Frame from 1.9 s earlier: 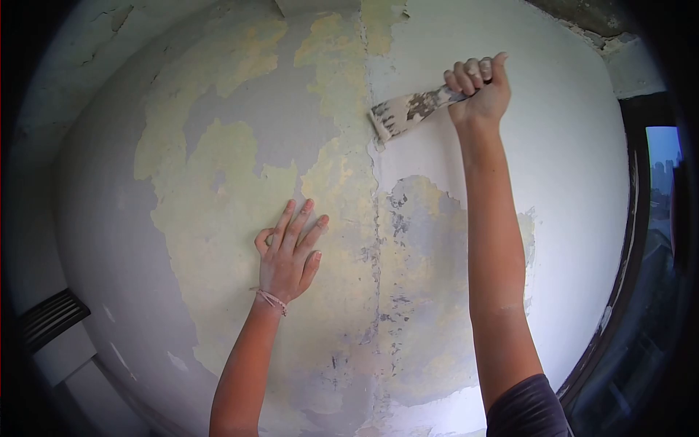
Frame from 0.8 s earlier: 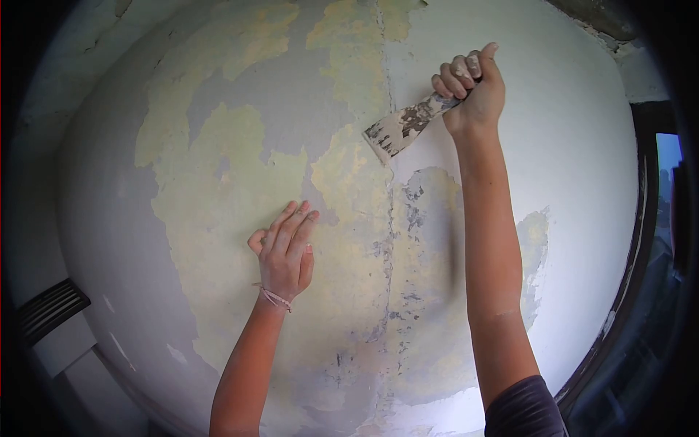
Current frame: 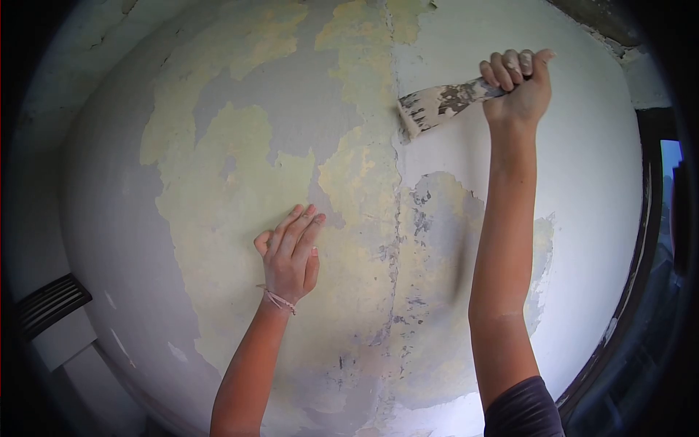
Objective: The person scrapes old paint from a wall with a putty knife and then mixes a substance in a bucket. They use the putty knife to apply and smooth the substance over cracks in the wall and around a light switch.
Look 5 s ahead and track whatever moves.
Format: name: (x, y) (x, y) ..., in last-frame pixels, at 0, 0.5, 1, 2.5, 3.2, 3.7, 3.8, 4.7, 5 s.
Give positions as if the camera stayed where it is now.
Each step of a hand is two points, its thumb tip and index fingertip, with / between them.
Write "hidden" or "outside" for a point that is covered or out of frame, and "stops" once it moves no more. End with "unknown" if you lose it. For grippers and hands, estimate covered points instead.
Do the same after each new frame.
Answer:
metal putty knife with dark handle: (457, 98) (444, 106) (450, 107) (481, 123) (485, 128) (470, 126) (478, 128) outside hidden
right hand: (554, 49)/(526, 72) (531, 48)/(506, 71) (543, 44)/(516, 73) (507, 96)/(508, 107) (511, 107)/(513, 117) (496, 108)/(506, 120) (504, 111)/(511, 123) unknown

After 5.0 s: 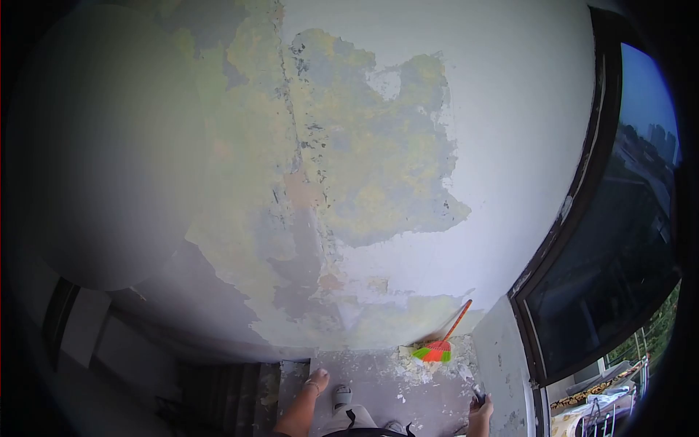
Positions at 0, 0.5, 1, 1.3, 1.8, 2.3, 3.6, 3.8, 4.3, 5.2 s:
metal putty knife with dark handle: (475, 388) (454, 431) outside outside outside outside outside outside outside (437, 328)
left hand: (327, 376)/(326, 377) (406, 406)/(407, 404) (404, 429)/(405, 427) outside/(401, 430) outside/(404, 433) outside/(404, 432) outside/(400, 434) outside/(400, 434) (378, 424)/(381, 416) (199, 225)/(185, 211)
right hand: (485, 396)/(482, 394) outside outside outside outside outside outside outside outside (443, 341)/(450, 333)

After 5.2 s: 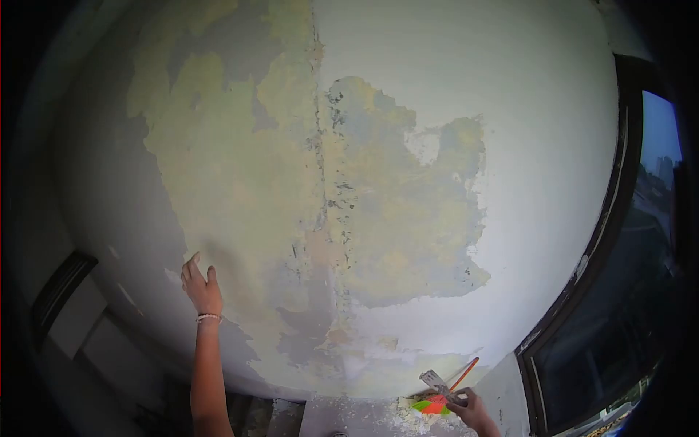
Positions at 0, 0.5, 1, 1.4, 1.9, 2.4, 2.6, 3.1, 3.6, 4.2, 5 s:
metal putty knife with dark handle: (446, 392) (373, 250) (344, 224) (355, 230) (360, 218) (365, 214) (355, 229) (366, 227) (370, 226) (373, 234) (341, 237)
left hand: (211, 270)/(197, 252) (280, 199)/(284, 173) stops
right hand: (450, 405)/(458, 397) (396, 272)/(382, 250) (376, 243)/(347, 228) (389, 245)/(357, 232) (392, 229)/(363, 222) (395, 226)/(369, 219) (384, 235)/(360, 230) (395, 233)/(371, 229) (395, 233)/(371, 228) (398, 241)/(370, 236) (379, 246)/(347, 239)

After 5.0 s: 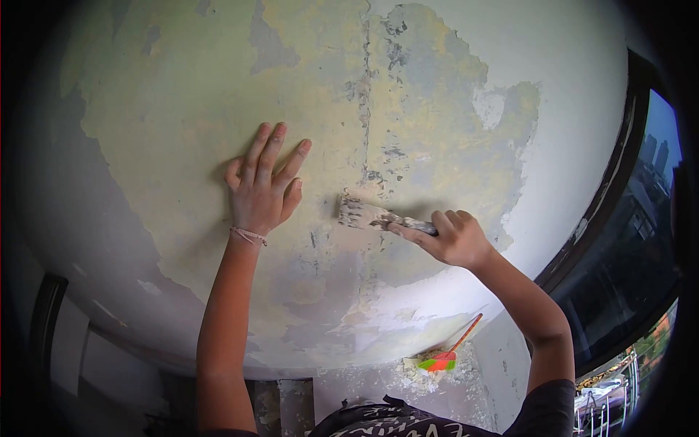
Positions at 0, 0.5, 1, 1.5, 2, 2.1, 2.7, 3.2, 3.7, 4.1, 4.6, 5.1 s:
metal putty knife with dark handle: (386, 220) (430, 215) (410, 228) (433, 214) (405, 207) (423, 208) (395, 239) (381, 214) (439, 211) (387, 209) (439, 209) (393, 213)
right hand: (433, 227)/(399, 223) (458, 228)/(436, 220) (443, 239)/(416, 234) (454, 225)/(435, 215) (427, 211)/(444, 209) (443, 212)/(459, 209) (419, 249)/(421, 242) (400, 227)/(414, 223) (454, 220)/(467, 225) (411, 221)/(429, 223) (454, 218)/(468, 222) (412, 220)/(429, 223)

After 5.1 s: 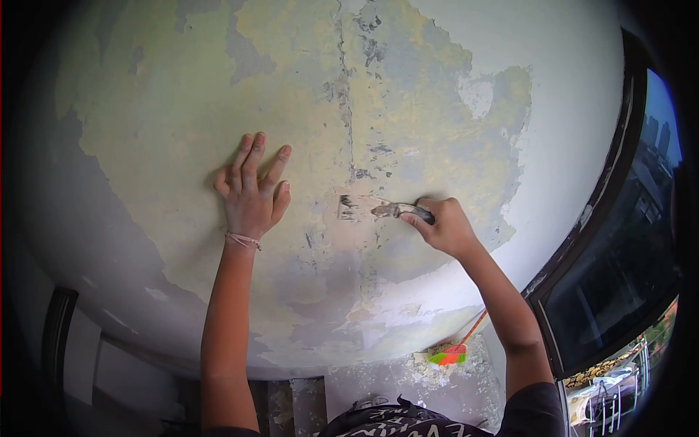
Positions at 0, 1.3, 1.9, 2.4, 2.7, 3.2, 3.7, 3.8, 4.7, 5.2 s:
metal putty knife with dark handle: (386, 210) (389, 231) (430, 230) (376, 236) (429, 261) (378, 240) (449, 225) (465, 230) (395, 222) (413, 230)
left hand: (279, 180)/(287, 147) (281, 181)/(285, 148) (280, 182)/(283, 149) (275, 191)/(272, 158) (268, 200)/(259, 169) (262, 236)/(243, 210) unknown
right hand: (405, 216)/(423, 218) (409, 239)/(431, 240) (441, 238)/(457, 239) (390, 244)/(408, 244) (443, 269)/(457, 277) (398, 250)/(414, 255) (461, 233)/(470, 242) (464, 251)/(469, 248) (408, 226)/(428, 214) (428, 236)/(448, 227)

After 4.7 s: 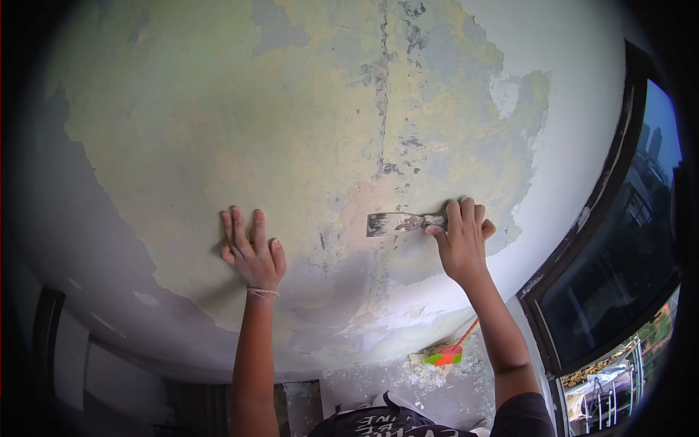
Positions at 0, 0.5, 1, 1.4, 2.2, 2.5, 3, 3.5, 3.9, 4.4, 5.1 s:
metal putty knife with dark handle: (416, 222) (436, 230) (442, 228) (389, 229) (411, 214) (466, 249) (368, 362) (303, 347) (260, 374) (225, 379) (207, 382)
left hand: (271, 238)/(254, 209) (271, 239)/(256, 209) (271, 238)/(255, 210) (272, 239)/(256, 210) (272, 240)/(255, 211) (273, 245)/(253, 219) outside outside outside outside outside
right hand: (431, 226)/(451, 214) (453, 236)/(472, 227) (455, 235)/(470, 231) (411, 234)/(435, 227) (433, 220)/(449, 217) (476, 258)/(484, 259) (375, 379)/(386, 374) (321, 363)/(327, 357) (276, 386)/(283, 384) (236, 388)/(242, 387) (215, 390)/(217, 389)

